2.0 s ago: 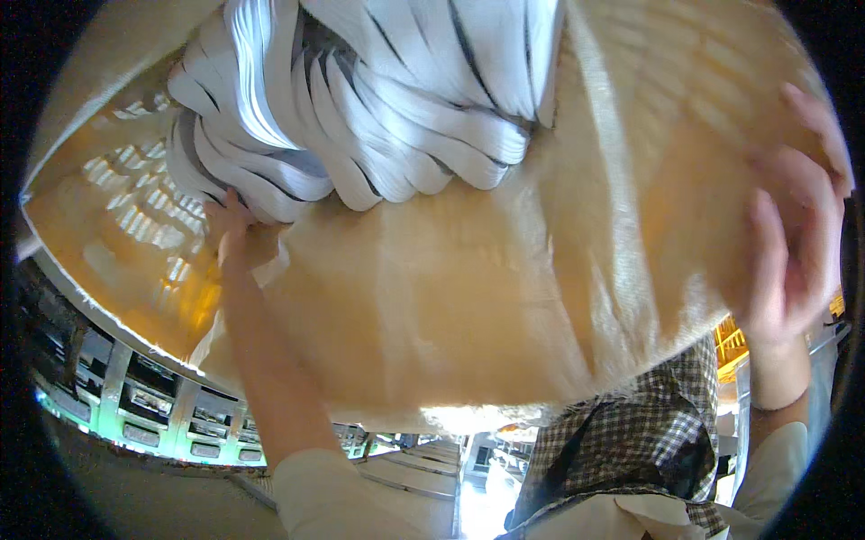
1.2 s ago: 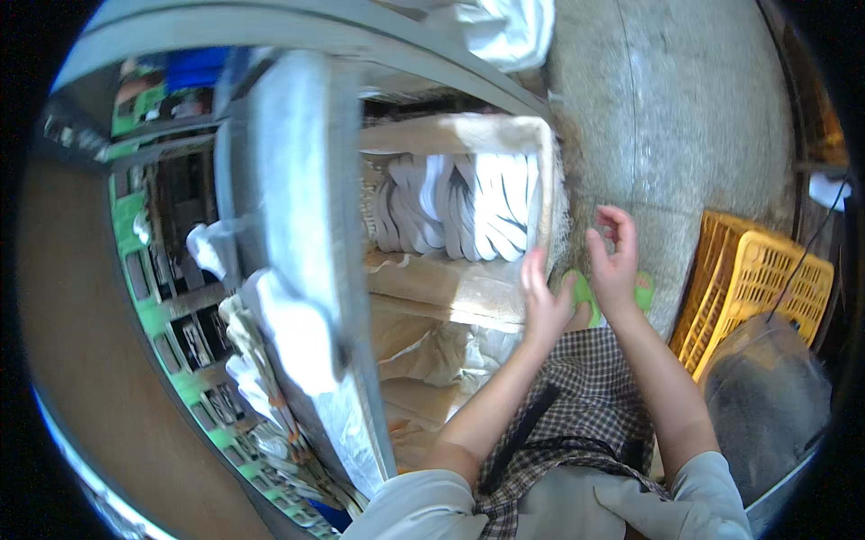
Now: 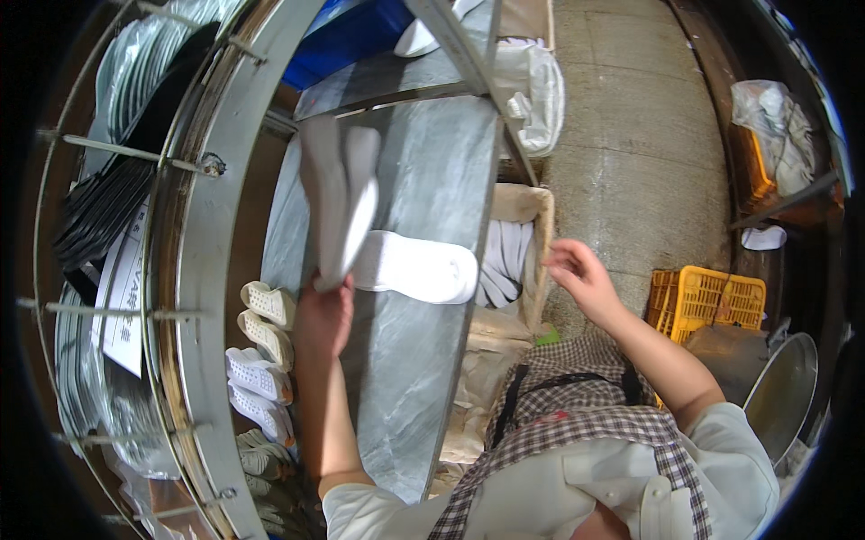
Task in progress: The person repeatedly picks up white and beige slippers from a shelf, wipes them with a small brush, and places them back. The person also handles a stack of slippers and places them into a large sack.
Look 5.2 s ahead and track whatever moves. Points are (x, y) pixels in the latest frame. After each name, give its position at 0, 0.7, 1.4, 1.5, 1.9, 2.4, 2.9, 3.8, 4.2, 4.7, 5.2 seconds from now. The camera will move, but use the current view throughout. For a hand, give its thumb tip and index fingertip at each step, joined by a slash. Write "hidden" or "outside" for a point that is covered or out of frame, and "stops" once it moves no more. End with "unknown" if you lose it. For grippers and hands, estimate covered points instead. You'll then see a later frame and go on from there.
pair of white soles with grey-green tread: (338, 200) (600, 283) (601, 283) (601, 284) (597, 285) (597, 246) (598, 265) (517, 280) (529, 292) (393, 416) (397, 343)
left hand: (317, 280)/(326, 263) (577, 246)/(581, 240) (587, 259)/(601, 262) (588, 259)/(602, 262) (579, 257)/(584, 245) (572, 261)/(577, 220) (565, 236)/(579, 220) (501, 286)/(556, 231) (526, 284)/(543, 257) (407, 397)/(437, 365) (383, 345)/(397, 328)
right hand: (550, 271)/(549, 246) (657, 250)/(598, 247) (653, 248)/(595, 261) (652, 247)/(594, 263) (654, 237)/(594, 248) (646, 302)/(631, 216) (658, 268)/(640, 229) (719, 255)/(675, 224) (622, 350)/(597, 263) (502, 461)/(471, 443) (464, 282)/(460, 265)

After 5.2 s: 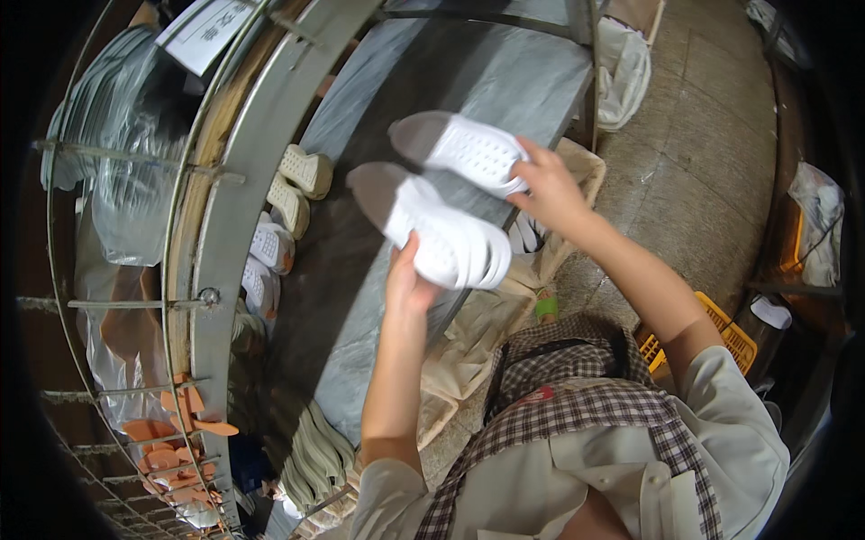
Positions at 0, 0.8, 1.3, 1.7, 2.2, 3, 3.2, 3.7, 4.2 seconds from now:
pair of white soles with grey-green tread: (430, 229) (476, 143) stops
white perforated soles: (462, 151) (508, 92) stops
stack of cream soles: (297, 188) (297, 188) (287, 176) (279, 201) (313, 217) (452, 483) (429, 491) (438, 508) (451, 514)
left hand: (411, 230)/(428, 222) (312, 194)/(320, 198) (291, 209)/(296, 205) (285, 231)/(291, 230) (325, 260)/(334, 248) (444, 424)/(468, 396) (436, 425)/(469, 404) (445, 442)/(479, 428) (453, 452)/(479, 429)
right hand: (514, 196)/(516, 178) (574, 178)/(571, 161) (565, 266)/(563, 259) (549, 284)/(547, 277) (510, 300)/(507, 284) (485, 460)/(491, 403) (465, 480)/(482, 419) (472, 486)/(481, 439) (490, 490)/(501, 443)

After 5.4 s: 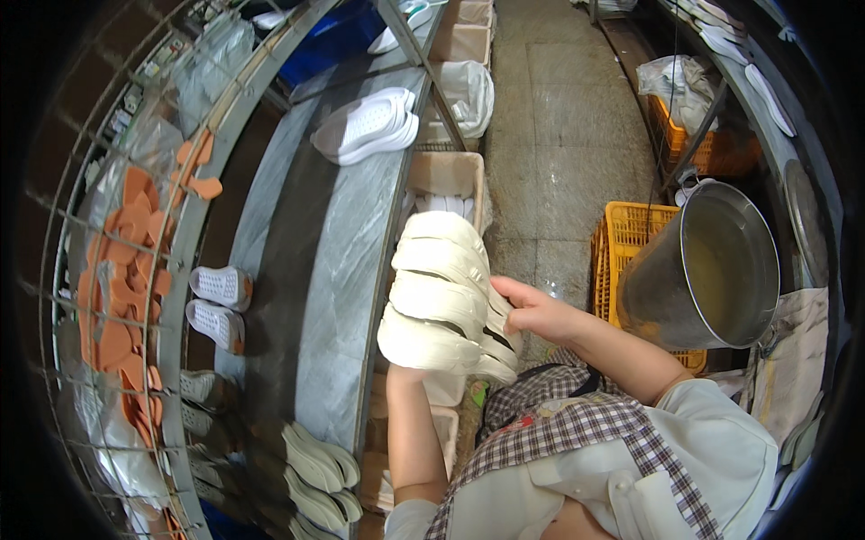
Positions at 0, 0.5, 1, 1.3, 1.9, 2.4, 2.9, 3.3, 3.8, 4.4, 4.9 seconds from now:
stack of cream soles: (443, 297) (475, 209) (493, 113) (505, 64) (466, 40) (441, 45) (458, 40) (483, 40) (489, 45) (499, 35) (499, 34)
small white brush: (435, 5) (435, 5) (435, 5) (435, 5) (435, 5) (423, 8) outside (400, 2) outside outside outside
left hand: (447, 334)/(420, 284) (499, 251)/(411, 209) (504, 143)/(450, 100) (515, 92)/(479, 53) (455, 32)/(442, 43) (431, 43)/(430, 47) (448, 39)/(446, 43) (472, 38)/(468, 48) (477, 43)/(473, 58) (484, 34)/(476, 49) (486, 32)/(478, 47)
right hand: (507, 326)/(468, 286) (516, 188)/(481, 188) (523, 102)/(490, 105) (537, 63)/(514, 68) (491, 13)/(486, 12) (437, 15)/(436, 14) outside (401, 6)/(399, 11) outside (473, 4)/(464, 2) (474, 3)/(466, 2)

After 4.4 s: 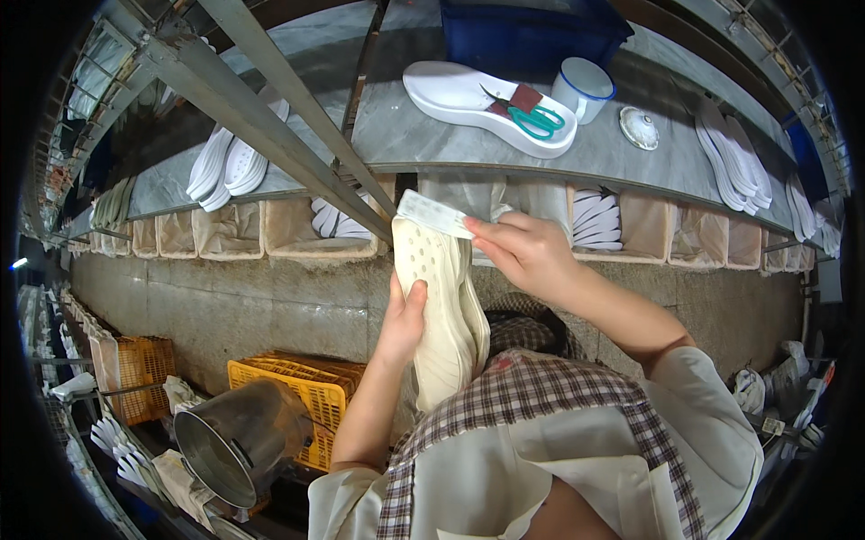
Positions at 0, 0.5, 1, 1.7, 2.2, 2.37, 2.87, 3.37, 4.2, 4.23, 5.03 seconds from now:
stack of cream soles: (439, 308) (444, 308) (448, 315) (456, 313) (457, 313) (459, 306) (461, 262) (460, 257) (248, 380) (247, 381) (161, 298)
small white brush: (439, 216) (455, 242) (473, 273) (487, 249) (503, 250) (532, 207) (628, 132) (625, 141) (503, 237) (503, 237) hidden
left hand: (416, 280)/(410, 260) (425, 285)/(415, 263) (425, 288)/(420, 269) (439, 293)/(431, 270) (446, 296)/(436, 270) (443, 293)/(435, 264) (456, 291)/(411, 220) (465, 313)/(402, 239) (237, 369)/(241, 338) (235, 368)/(239, 341) (183, 312)/(147, 321)
right hand: (488, 265)/(478, 242) (494, 267)/(484, 247) (496, 286)/(486, 263) (512, 285)/(503, 265) (511, 270)/(501, 249) (529, 247)/(520, 222) (626, 161)/(623, 160) (620, 163)/(626, 149) (319, 364)/(276, 329) (319, 370)/(272, 332) (194, 263)/(192, 261)

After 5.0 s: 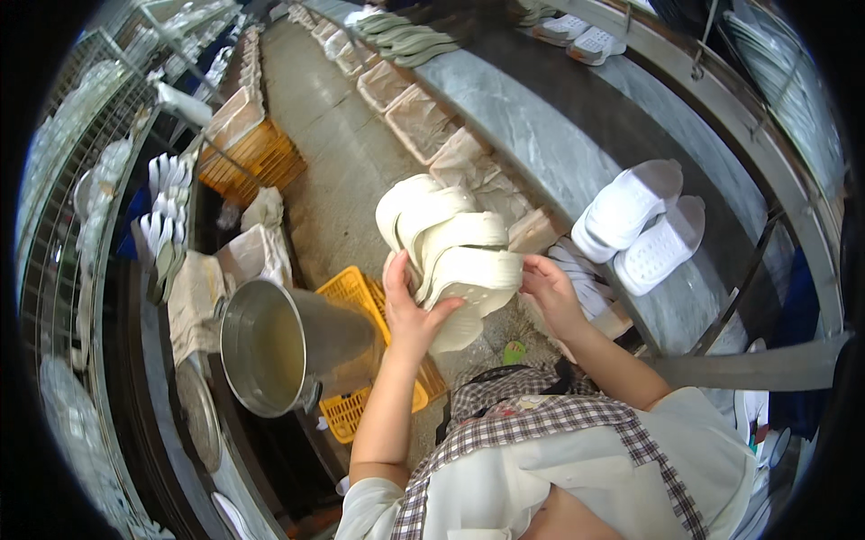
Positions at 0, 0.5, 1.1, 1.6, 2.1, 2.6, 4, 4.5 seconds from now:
stack of cream soles: (449, 256) (473, 224) (458, 91) (383, 77) (368, 77) (383, 83) (436, 90) (442, 90)
left hand: (461, 303)/(397, 250) (473, 222)/(516, 189) (442, 62)/(463, 68) (356, 68)/(397, 57) (343, 67)/(373, 51) (355, 72)/(392, 64) (361, 49)/(388, 50) (386, 55)/(409, 53)
right hand: (525, 275)/(514, 259) (521, 222)/(515, 188) (448, 127)/(500, 101) (372, 121)/(401, 63) (365, 125)/(387, 61) (374, 120)/(405, 65) (447, 84)/(430, 84) (459, 85)/(440, 79)

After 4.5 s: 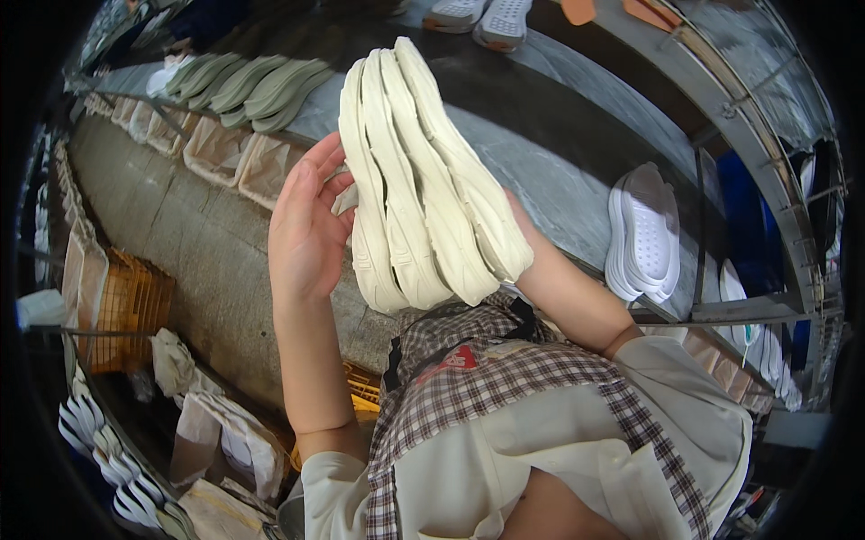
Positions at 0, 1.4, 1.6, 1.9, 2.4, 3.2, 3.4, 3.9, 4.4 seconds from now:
stack of cream soles: (423, 186) (513, 171) stops
stack of olive green soles: outside outside outside outside outside (376, 18) (334, 85) (157, 183) (98, 172)
left hand: (314, 162)/(341, 136) (344, 195)/(354, 184) (313, 305)/(299, 296) (316, 320)/(306, 311) (289, 324)/(279, 315) (255, 262)/(255, 251) (247, 254)/(256, 237) (171, 236)/(198, 196) (106, 214)/(123, 187)
right hand: (465, 179)/(426, 176) (589, 160)/(587, 151) (529, 125)/(523, 118) (462, 80)/(459, 76) (406, 9)/(419, 13) (453, 65)/(449, 67) (404, 172)/(406, 172) (209, 286)/(246, 249) (115, 211)/(149, 157)

